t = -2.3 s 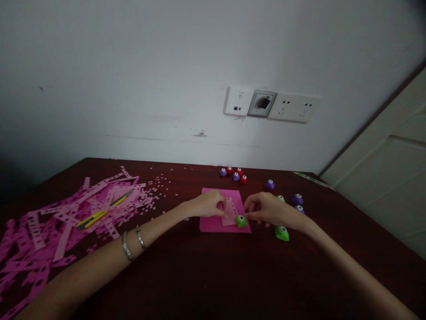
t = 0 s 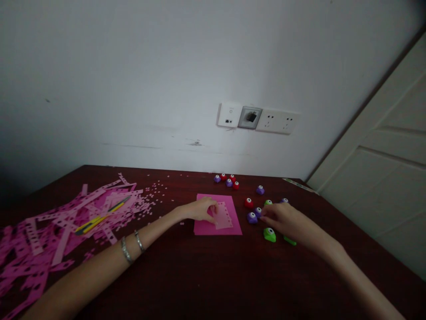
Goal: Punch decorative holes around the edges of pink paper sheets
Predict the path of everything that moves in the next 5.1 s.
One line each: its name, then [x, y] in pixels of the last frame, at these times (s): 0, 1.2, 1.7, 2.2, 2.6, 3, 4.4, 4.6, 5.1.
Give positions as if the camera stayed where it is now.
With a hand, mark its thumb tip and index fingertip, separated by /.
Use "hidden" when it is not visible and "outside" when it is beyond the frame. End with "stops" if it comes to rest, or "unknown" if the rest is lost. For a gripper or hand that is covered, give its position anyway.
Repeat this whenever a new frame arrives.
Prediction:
purple craft punch: [217, 179] [216, 177] [219, 193] [224, 206] [243, 204] [244, 207] [235, 210] stops
left hand: [218, 225]/[217, 215] [217, 180]/[214, 181] [217, 198]/[217, 194] [219, 211]/[222, 205] [229, 208]/[229, 205] [225, 215]/[229, 213] [215, 208]/[216, 208] stops
right hand: [263, 218]/[263, 222] [239, 214]/[242, 223] [243, 204]/[238, 200] [228, 213]/[224, 204] [246, 209]/[244, 205] [247, 212]/[245, 208] [240, 213]/[235, 210] stops

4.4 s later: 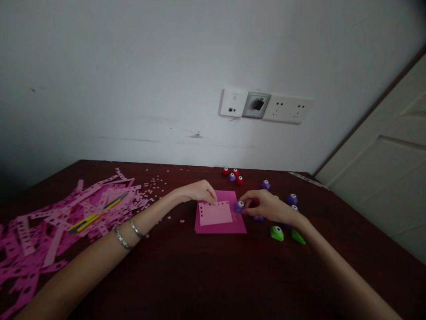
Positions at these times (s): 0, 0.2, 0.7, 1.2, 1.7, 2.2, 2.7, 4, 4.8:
purple craft punch: [239, 207] [238, 207] [237, 208] [237, 208] [237, 209] [237, 209] [234, 213] stops
left hand: [216, 205]/[217, 204] [218, 206]/[219, 206] [218, 207]/[219, 206] [218, 207]/[219, 206] [218, 207]/[219, 206] [218, 207]/[219, 206] [222, 209]/[222, 208] [231, 205]/[221, 209] [233, 216]/[226, 217]
right hand: [244, 211]/[238, 207] [242, 211]/[238, 207] [242, 212]/[237, 208] [242, 212]/[237, 208] [241, 212]/[236, 208] [241, 213]/[236, 208] [238, 216]/[234, 213] [231, 208]/[241, 216] [229, 216]/[235, 220]

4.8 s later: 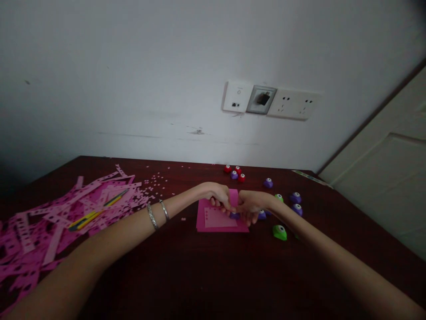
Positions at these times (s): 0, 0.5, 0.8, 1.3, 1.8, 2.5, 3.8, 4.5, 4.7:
purple craft punch: [234, 214] [234, 216] [233, 215] [233, 214] [236, 214] [259, 223] [262, 220] stops
red craft punch: [228, 168] [228, 168] [228, 168] [228, 168] [228, 168] [228, 168] [226, 169] [224, 164] [222, 178]
left hand: [235, 215]/[228, 215] [234, 215]/[227, 215] [235, 213]/[225, 212] [219, 218]/[215, 215] [216, 223]/[214, 214] [216, 223]/[214, 214] [228, 172]/[223, 172] [223, 168]/[221, 167] [219, 183]/[220, 180]
right hand: [231, 214]/[237, 219] [232, 216]/[235, 217] [236, 212]/[239, 216] [239, 208]/[240, 209] [240, 218]/[236, 213] [266, 226]/[257, 218] [261, 216]/[255, 219] [266, 214]/[259, 216] [266, 213]/[260, 215]

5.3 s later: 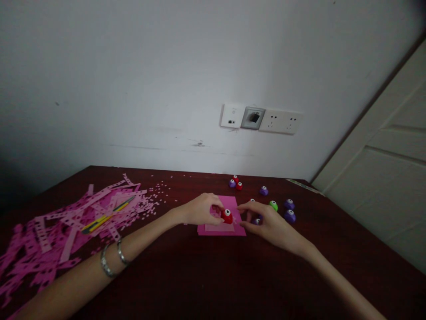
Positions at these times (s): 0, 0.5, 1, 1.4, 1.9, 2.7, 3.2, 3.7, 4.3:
red craft punch: [227, 216] [234, 223] [244, 219] [244, 219] [242, 220] stops
left hand: [222, 222]/[225, 216] [221, 227]/[224, 221] [210, 223]/[209, 215] [209, 218]/[210, 215] [210, 211]/[210, 212] stops
right hand: [241, 223]/[236, 212] [240, 229]/[235, 225] [247, 224]/[243, 220] [247, 224]/[243, 220] [245, 224]/[241, 219] stops

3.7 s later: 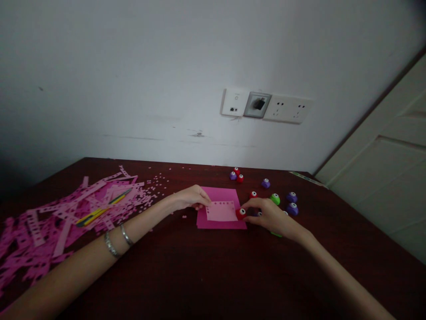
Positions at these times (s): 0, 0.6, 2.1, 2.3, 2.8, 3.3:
left hand: [211, 207]/[210, 208] [211, 206]/[210, 206] [222, 222]/[219, 215] [224, 206]/[216, 210] [239, 210]/[229, 216] [244, 219]/[232, 221]
right hand: [245, 218]/[240, 212] [244, 217]/[240, 211] [240, 222]/[236, 215] [241, 215]/[244, 217] [236, 216]/[249, 224] [237, 220]/[245, 224]

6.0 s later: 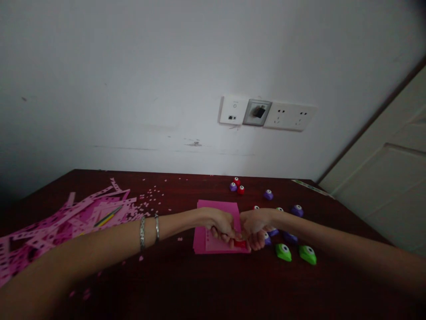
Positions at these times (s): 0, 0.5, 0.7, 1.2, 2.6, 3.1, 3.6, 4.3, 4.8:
red craft punch: [240, 243] [241, 243] [240, 242] [240, 240] [242, 240] [242, 239] [242, 239] [243, 234] [242, 235]
left hand: [249, 246]/[231, 247] [250, 246]/[230, 248] [248, 242]/[230, 250] [242, 240]/[229, 248] [221, 248]/[217, 237] [221, 248]/[217, 237] [221, 248]/[217, 238] [225, 230]/[221, 226] [222, 231]/[221, 230]
right hand: [241, 242]/[243, 247] [237, 242]/[250, 250] [234, 240]/[250, 251] [235, 238]/[252, 247] [249, 246]/[242, 240] [248, 245]/[243, 237] [248, 245]/[243, 237] [250, 240]/[245, 233] [250, 242]/[244, 235]

